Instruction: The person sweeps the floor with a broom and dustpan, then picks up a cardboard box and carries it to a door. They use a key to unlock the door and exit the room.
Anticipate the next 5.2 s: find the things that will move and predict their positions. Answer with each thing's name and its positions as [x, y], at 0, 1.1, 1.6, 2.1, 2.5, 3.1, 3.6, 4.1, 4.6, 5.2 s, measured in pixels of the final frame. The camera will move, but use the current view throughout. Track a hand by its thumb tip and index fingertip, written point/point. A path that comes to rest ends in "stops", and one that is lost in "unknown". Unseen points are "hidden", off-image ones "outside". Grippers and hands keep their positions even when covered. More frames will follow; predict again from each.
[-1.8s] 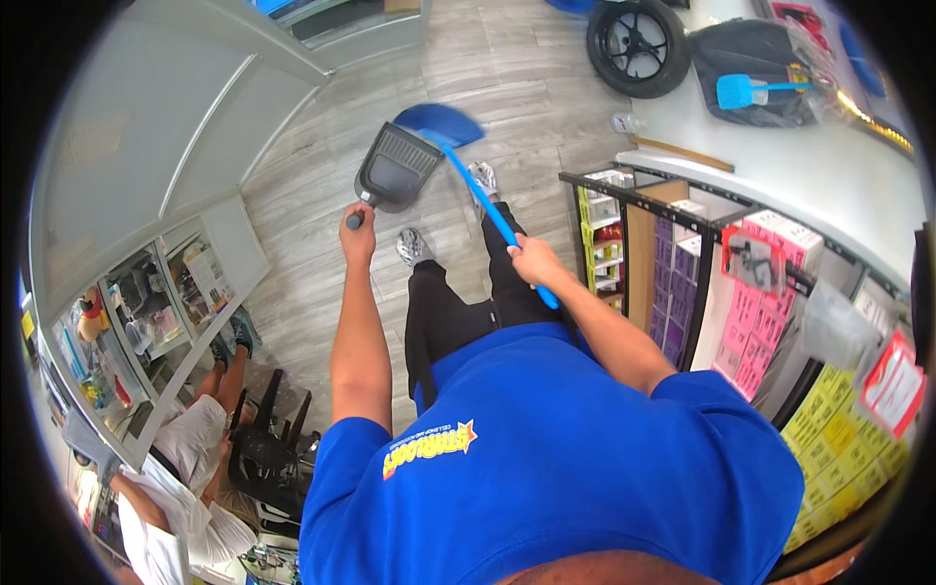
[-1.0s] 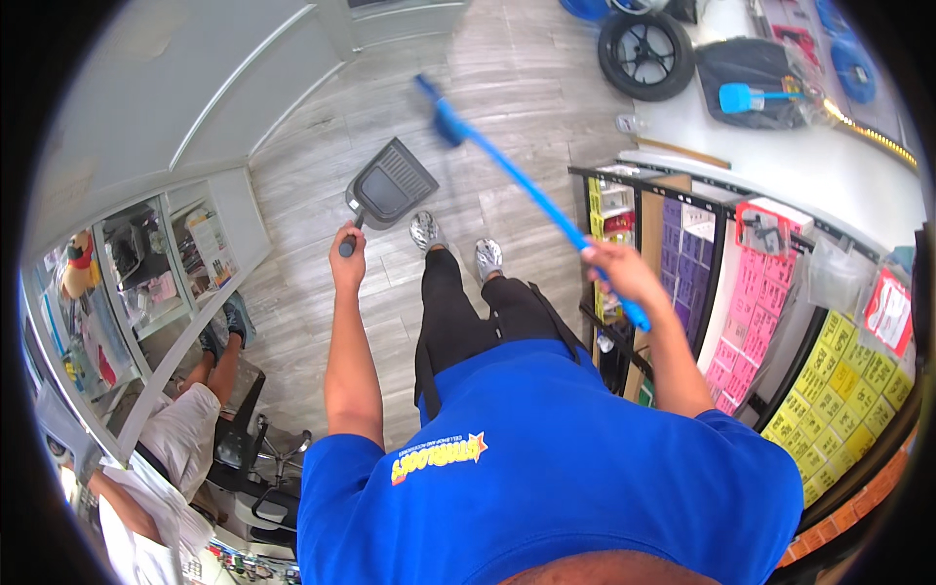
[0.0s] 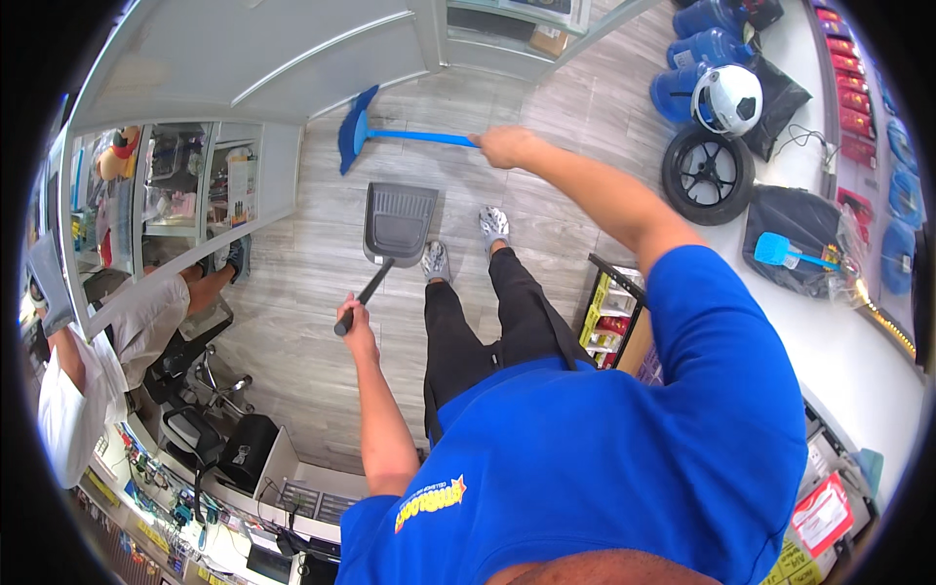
blue broom: [409, 136] [519, 214] [416, 174] [376, 274] [333, 231] [341, 294] [374, 368] [425, 379] [463, 437] [376, 435]
gray long-handled dustpan: [398, 225] [379, 263] [351, 303] [343, 330] [307, 355] [296, 370] [311, 367] [334, 381] [315, 386] [331, 388]
left hand: [359, 307]/[356, 303] [359, 315]/[357, 311] [353, 365]/[348, 363] [353, 373]/[349, 373] [312, 395]/[310, 394] [308, 403]/[305, 403] [305, 404]/[303, 403] [303, 406]/[302, 405] [276, 403]/[276, 401] [291, 398]/[292, 397]
right hand: [488, 153]/[474, 141] [538, 267]/[544, 268] [452, 212]/[467, 207] [481, 306]/[483, 290] [367, 256]/[373, 249] [391, 344]/[402, 326] [443, 429]/[449, 411] [437, 424]/[446, 413] [454, 476]/[462, 471] [389, 492]/[398, 481]

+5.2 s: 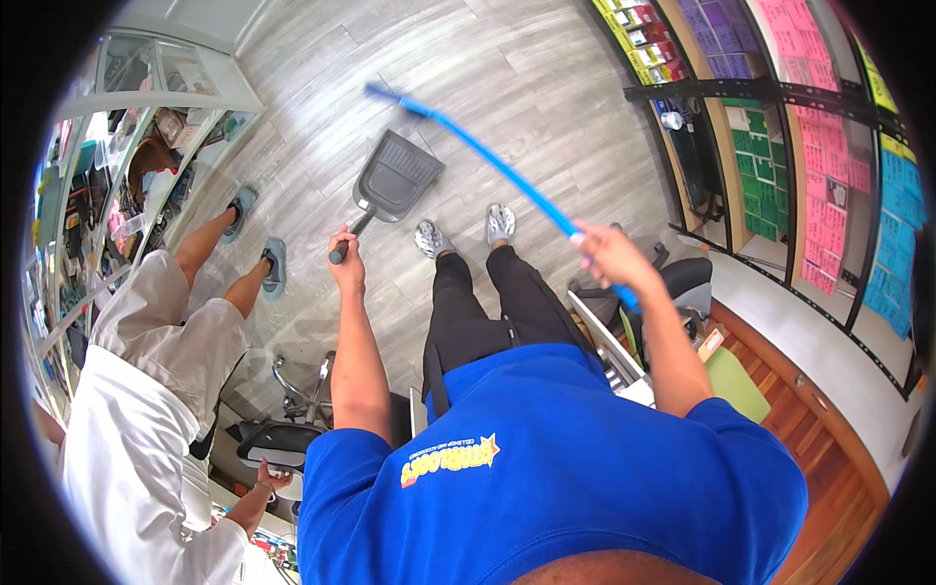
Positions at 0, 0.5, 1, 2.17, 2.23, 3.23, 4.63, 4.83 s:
blue broom: [486, 155] [469, 174] [535, 185] [565, 243] [563, 230] [391, 164] hidden hidden
gray long-handled dustpan: [395, 177] [403, 174] [352, 197] [403, 205] [399, 205] [331, 186] hidden hidden
left hand: [354, 240]/[353, 235] [366, 230]/[365, 227] [318, 254]/[316, 249] [341, 238]/[343, 234] [338, 239]/[340, 235] [311, 250]/[306, 249] unknown
right hand: [575, 241]/[574, 228] [531, 239]/[528, 237] [529, 228]/[536, 229] [554, 319]/[551, 312] [544, 291]/[542, 289] [473, 213]/[470, 198] outside unknown

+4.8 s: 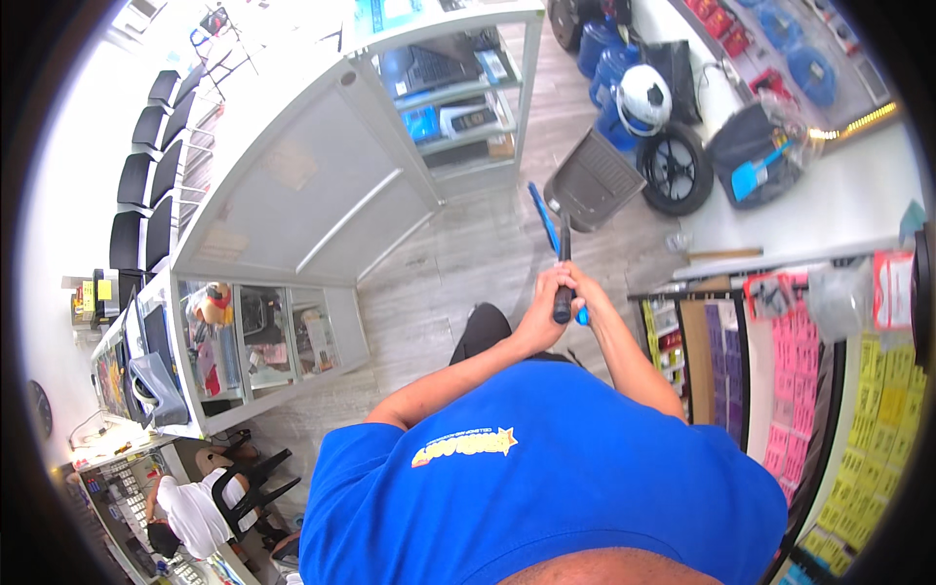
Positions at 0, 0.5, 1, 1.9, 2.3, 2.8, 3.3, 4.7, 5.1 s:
blue broom: [550, 231] [581, 173] [631, 185] [608, 220] [508, 237] [478, 242] [605, 181] outside outside
gray long-handled dustpan: [591, 183] [601, 128] [597, 118] [525, 212] [414, 240] [417, 203] [463, 203] [531, 166] [550, 170]
white swing door with poster: [314, 190] [296, 190] [311, 190] [332, 336] [302, 345] stops
left hand: [579, 306]/[577, 283] [350, 80]/[361, 77] [352, 76]/[349, 82] [332, 392]/[289, 382] [454, 309]/[427, 289] [509, 269]/[502, 258] [470, 287]/[463, 282] [542, 165]/[536, 172] [551, 168]/[545, 174]
right hand: [563, 263]/[556, 271] [607, 202]/[610, 218] [632, 205]/[638, 221] [647, 246]/[657, 247] [537, 251]/[550, 256] [479, 262]/[501, 270] [645, 204]/[647, 209] outside [532, 5]/[534, 9]

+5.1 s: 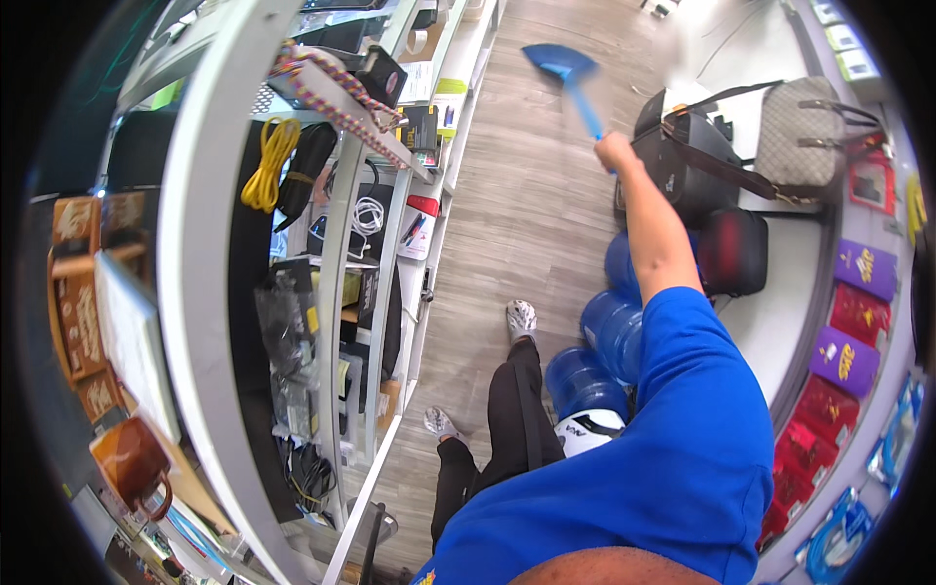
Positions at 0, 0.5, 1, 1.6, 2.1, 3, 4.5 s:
blue broom: [578, 99] [507, 306] [492, 435] [431, 498] [387, 508] [318, 519] [126, 288]
gray long-handled dustpan: [376, 525] [318, 543] [311, 429] [343, 434] [348, 435] [306, 430] [195, 333]
left hand: [366, 541]/[360, 540] [319, 543]/[313, 541] [287, 512]/[281, 510] [311, 503]/[309, 502] [306, 487]/[305, 483] [262, 480]/[262, 480] [164, 362]/[164, 363]
right hand: [600, 148]/[601, 154] [550, 387]/[551, 380] [533, 515]/[536, 499] [452, 556]/[458, 545] [385, 546]/[391, 544] outside [116, 357]/[125, 344]

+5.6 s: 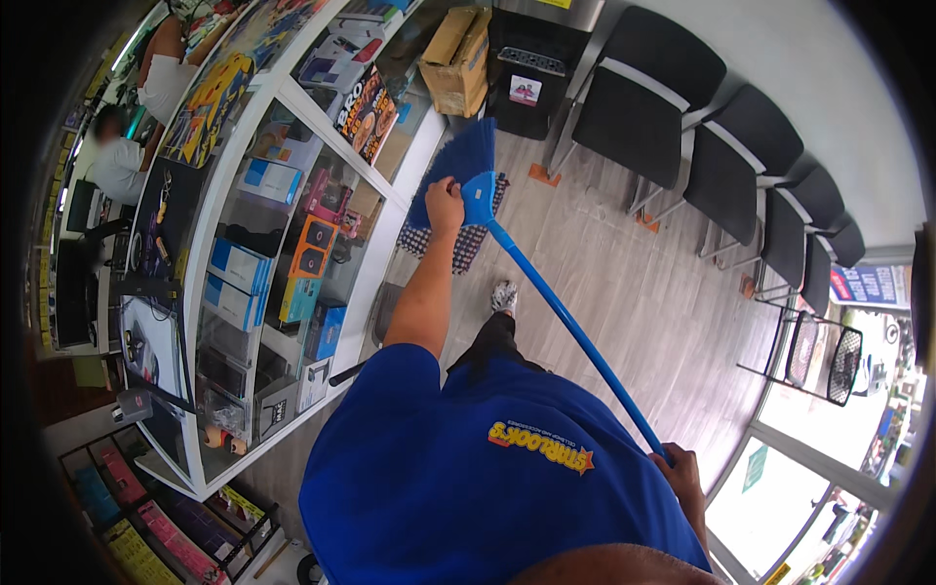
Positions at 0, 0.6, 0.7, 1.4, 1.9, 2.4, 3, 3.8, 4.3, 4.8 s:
blue broom: [538, 285] [550, 246] [550, 248] [436, 284] [433, 279] [388, 229] stops
taped brown cardboard box: [456, 61] [456, 61] [456, 61] [456, 61] [456, 61] [462, 55] [455, 55] [452, 75] [448, 128] [405, 317]
left hand: [457, 185]/[451, 179] [417, 302]/[414, 301] [423, 326]/[420, 322] [501, 455]/[502, 450] [425, 452]/[420, 443] [425, 362]/[429, 353] [428, 297]/[437, 297] [431, 110]/[412, 107] [458, 144]/[460, 144] [440, 320]/[439, 308]
right hand: [650, 456]/[660, 454] [657, 279]/[649, 281] [646, 267]/[639, 275] [401, 258]/[417, 252] [323, 233]/[333, 220] [455, 85]/[465, 88] [461, 101]/[469, 96] [505, 130]/[502, 119] [529, 175]/[518, 151] [504, 294]/[473, 269]

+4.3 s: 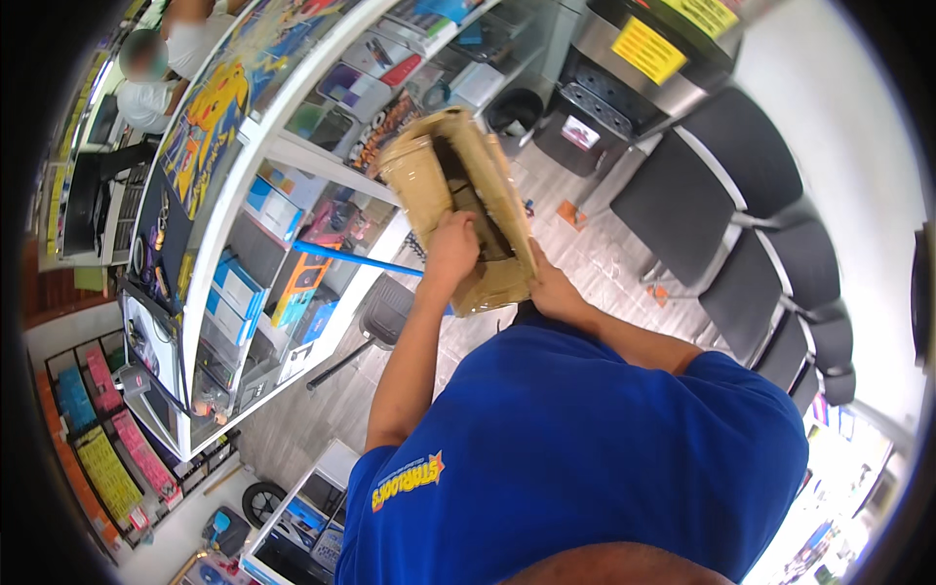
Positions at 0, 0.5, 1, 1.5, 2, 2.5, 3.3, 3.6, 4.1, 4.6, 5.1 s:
taped brown cardboard box: [461, 209] [366, 418] [319, 519] [283, 517] [222, 500] [176, 470] [141, 414] [124, 391] [117, 370] [125, 369] [124, 369]
green-backed office chair: [91, 279] [91, 279] [91, 279] [91, 279] [91, 279] [91, 279] [91, 279] [91, 279] [91, 279] [91, 279] [101, 308]
left hand: [468, 226]/[472, 221] [406, 390]/[408, 377] [322, 483]/[318, 471] [304, 527]/[305, 527] [260, 495]/[261, 491] [202, 473]/[202, 470] [158, 424]/[159, 420] [140, 404]/[141, 402] [132, 383]/[134, 382] stops
right hand: [532, 280]/[533, 242] [466, 388]/[447, 356] [381, 437]/[350, 429] [316, 468]/[303, 459] [247, 470]/[245, 454] [221, 431]/[227, 423] [159, 386]/[169, 388] [138, 344]/[144, 346] [122, 323]/[129, 328] [140, 289]/[149, 292] [142, 296]/[147, 295]

